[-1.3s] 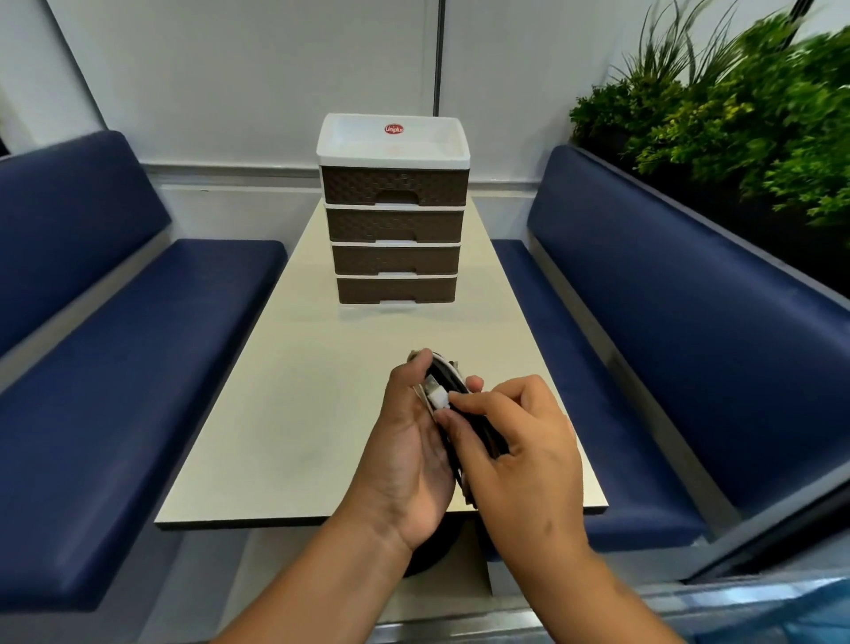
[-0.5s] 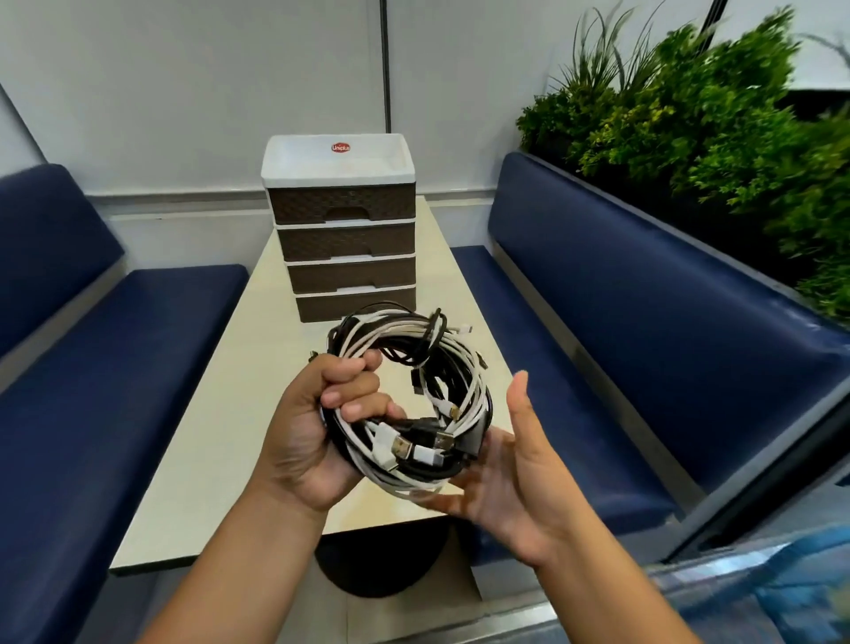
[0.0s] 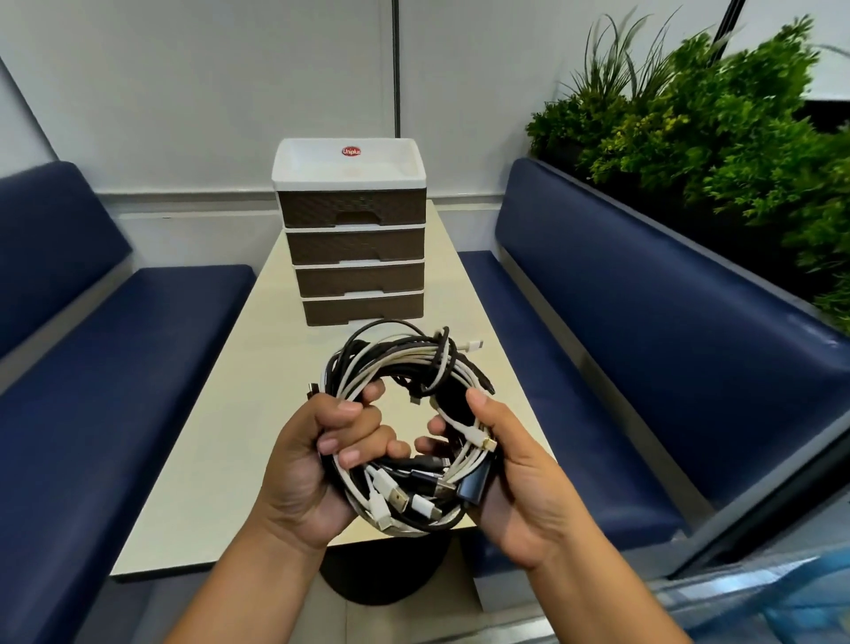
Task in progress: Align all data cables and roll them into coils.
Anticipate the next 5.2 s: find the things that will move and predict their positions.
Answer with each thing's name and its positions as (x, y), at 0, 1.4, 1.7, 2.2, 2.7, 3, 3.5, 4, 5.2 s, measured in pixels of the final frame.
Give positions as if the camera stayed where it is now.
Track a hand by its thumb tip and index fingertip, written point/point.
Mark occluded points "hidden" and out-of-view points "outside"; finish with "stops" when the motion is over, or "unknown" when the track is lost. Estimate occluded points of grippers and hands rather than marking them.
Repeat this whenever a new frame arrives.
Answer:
coiled bundle of black and white data cables: (408, 429) (420, 451) (426, 455) (420, 444) (424, 440) (431, 425) (442, 416) (433, 420) (419, 421)
left hand: (368, 409)/(379, 393) (386, 416)/(407, 406) (388, 419)/(405, 410) (394, 406)/(410, 402) (400, 398)/(422, 401) (426, 398)/(440, 394) (447, 400)/(440, 399) (425, 397)/(434, 394) (393, 403)/(409, 390)
right hand: (456, 392)/(432, 402) (452, 417)/(426, 384) (456, 418)/(429, 392) (456, 403)/(444, 371) (461, 443)/(416, 372) (451, 429)/(429, 364) (468, 408)/(482, 335) (481, 399)/(479, 362) (429, 401)/(460, 331)

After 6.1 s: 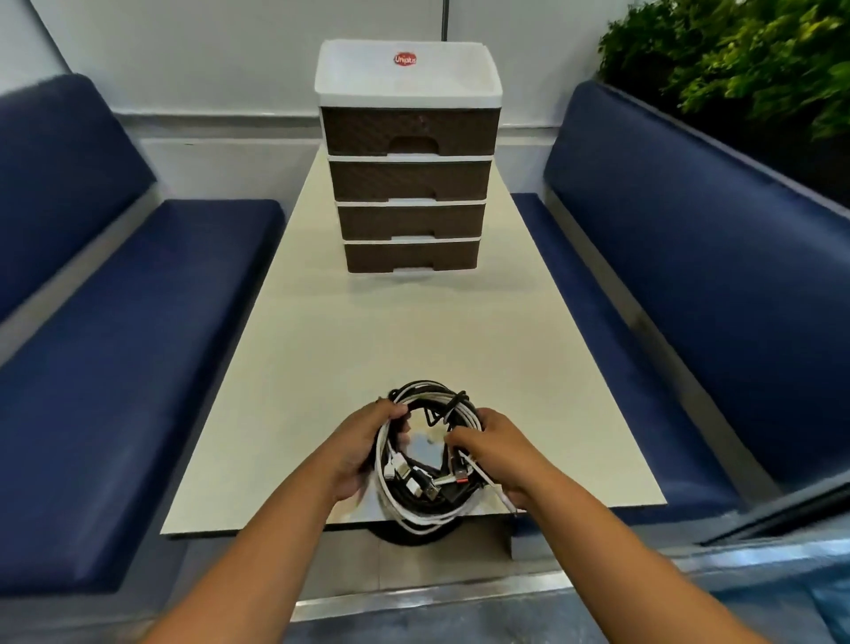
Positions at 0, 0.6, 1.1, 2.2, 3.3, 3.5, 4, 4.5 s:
coiled bundle of black and white data cables: (429, 454) (417, 424) (409, 427) (410, 424) (431, 426) (425, 430) (425, 416) (431, 411)
left hand: (407, 408)/(415, 423) (378, 361)/(382, 394) (345, 392)/(350, 408) (379, 383)/(382, 395) (437, 363)/(452, 352) (458, 376)/(473, 368) (403, 385)/(401, 378) (454, 463)/(412, 382)
right hand: (445, 439)/(445, 432) (434, 400)/(448, 399) (430, 386)/(464, 361) (396, 396)/(394, 396) (491, 390)/(484, 386) (480, 396)/(473, 399) (469, 416)/(434, 411) (445, 421)/(427, 430)

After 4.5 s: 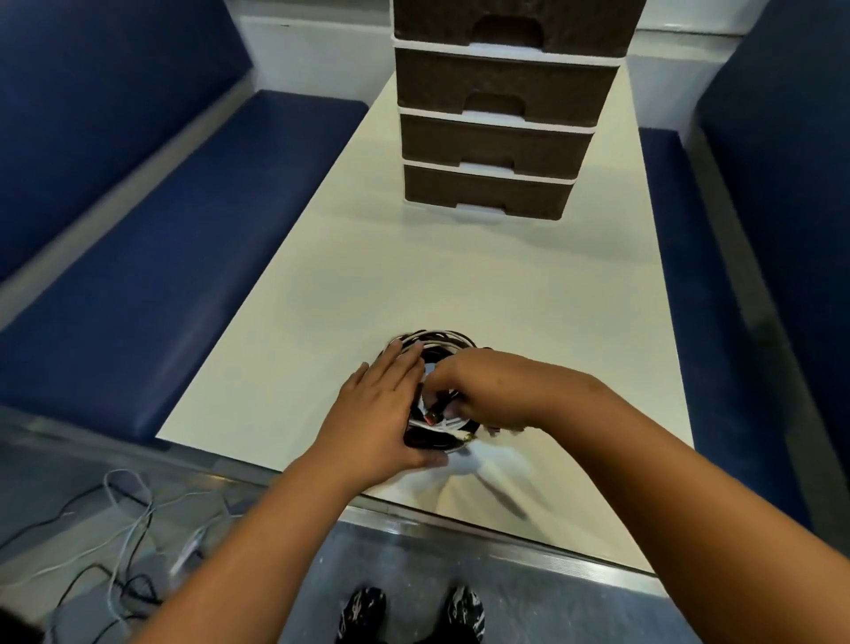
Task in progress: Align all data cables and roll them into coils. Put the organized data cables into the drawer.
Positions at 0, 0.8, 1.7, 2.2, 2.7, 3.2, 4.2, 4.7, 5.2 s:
coiled bundle of black and white data cables: (436, 390) (446, 385) (429, 390) (439, 388) (423, 391) (427, 372) (443, 396) stops
left hand: (450, 454)/(428, 349) (479, 392)/(465, 353) (476, 416)/(453, 371) (462, 365)/(444, 337) (350, 321)/(370, 314) (374, 290)/(404, 295) (490, 54)/(487, 25) outside outside
right hand: (451, 405)/(427, 409) (525, 369)/(510, 364) (495, 414)/(497, 406) (502, 361)/(489, 345) (512, 348)/(499, 338) (498, 325)/(494, 314) (508, 167)/(498, 178) (484, 174)/(478, 184) (486, 182)/(476, 197)

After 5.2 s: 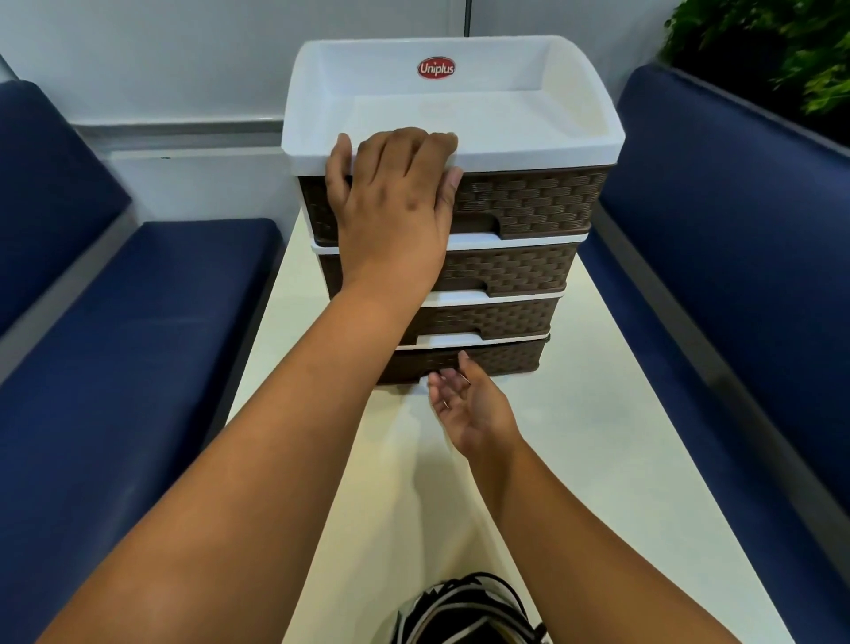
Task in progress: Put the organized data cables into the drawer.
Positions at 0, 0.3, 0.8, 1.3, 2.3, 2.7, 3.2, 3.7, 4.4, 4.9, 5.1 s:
coiled bundle of black and white data cables: (465, 619) (465, 619) (465, 619) (465, 619) (465, 619) (468, 619) (468, 629) (466, 579) (451, 397) stops
brown woven-pattern plastic drawer: (449, 361) (453, 380) (455, 404) (454, 408) (447, 409) stops
left hand: (442, 166)/(441, 143) (443, 166)/(441, 144) (442, 166)/(440, 146) (442, 170)/(441, 146) (402, 595)/(377, 560) outside/(396, 612) outside/(404, 628) (425, 592)/(401, 549) (428, 394)/(422, 396) (422, 384)/(417, 389) (422, 383)/(417, 382)
right hand: (451, 355)/(441, 367) (466, 382)/(449, 395) (463, 427)/(447, 438) (459, 438)/(446, 448) outside/(572, 637) outside outside (496, 633)/(532, 599) (474, 382)/(490, 379) (463, 371)/(476, 375) (461, 372)/(474, 370)

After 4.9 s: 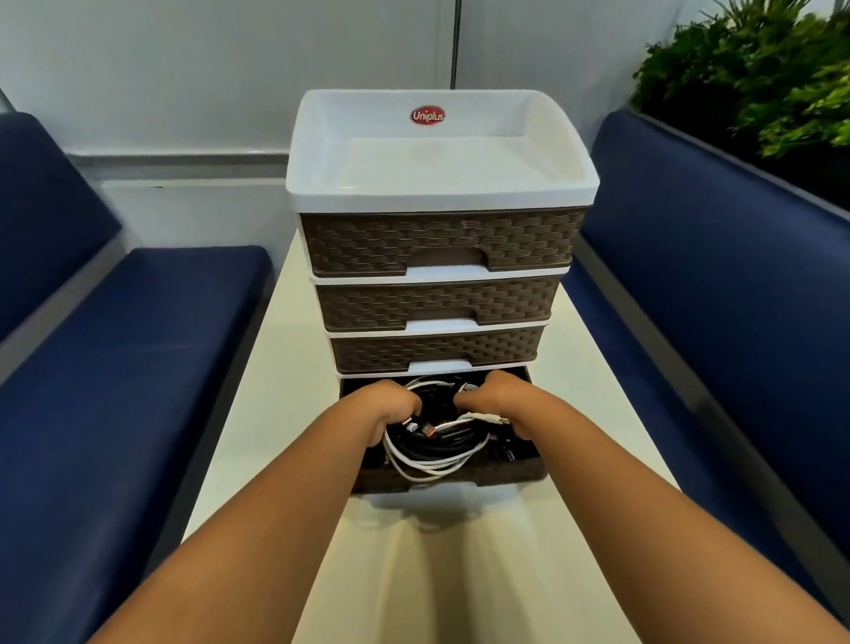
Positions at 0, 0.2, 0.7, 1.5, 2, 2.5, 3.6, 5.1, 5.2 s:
coiled bundle of black and white data cables: (437, 428) (437, 423) (434, 423) (411, 420) (414, 422) (414, 422) (422, 409) stops
left hand: (415, 413)/(410, 417) (415, 411)/(410, 411) (424, 385)/(396, 392) (385, 468)/(342, 414) (378, 472)/(341, 420) (357, 472)/(338, 442) (444, 395)/(446, 398) (447, 402)/(445, 399) (448, 399)/(442, 392)
right hand: (455, 400)/(468, 403) (454, 400)/(466, 398) (467, 394)/(476, 381) (442, 437)/(432, 416) (476, 436)/(470, 412) (520, 465)/(545, 420) (471, 401)/(471, 400) (463, 399)/(457, 399) (466, 399)/(455, 399)

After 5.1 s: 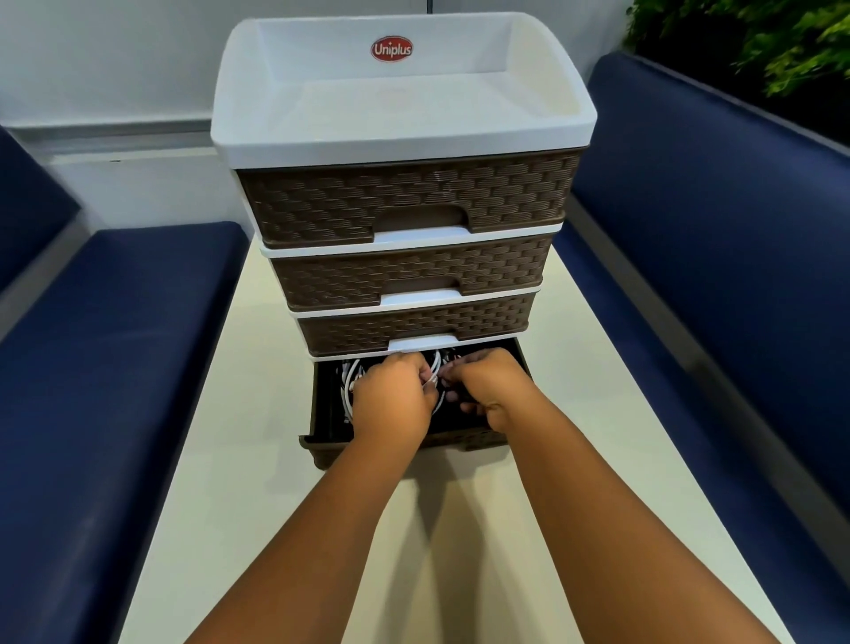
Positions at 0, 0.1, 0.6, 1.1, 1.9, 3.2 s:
brown woven-pattern plastic drawer: (420, 408) (420, 408) (420, 408) (420, 408) (423, 407) (418, 366)
left hand: (430, 378)/(427, 376) (431, 375)/(424, 368) (434, 370)/(423, 368) (431, 371)/(417, 377) (335, 450)/(310, 434) (337, 363)/(316, 347)
right hand: (446, 374)/(441, 375) (450, 374)/(437, 375) (538, 362)/(532, 358) (525, 393)/(530, 369) (505, 424)/(539, 391) (502, 349)/(514, 328)

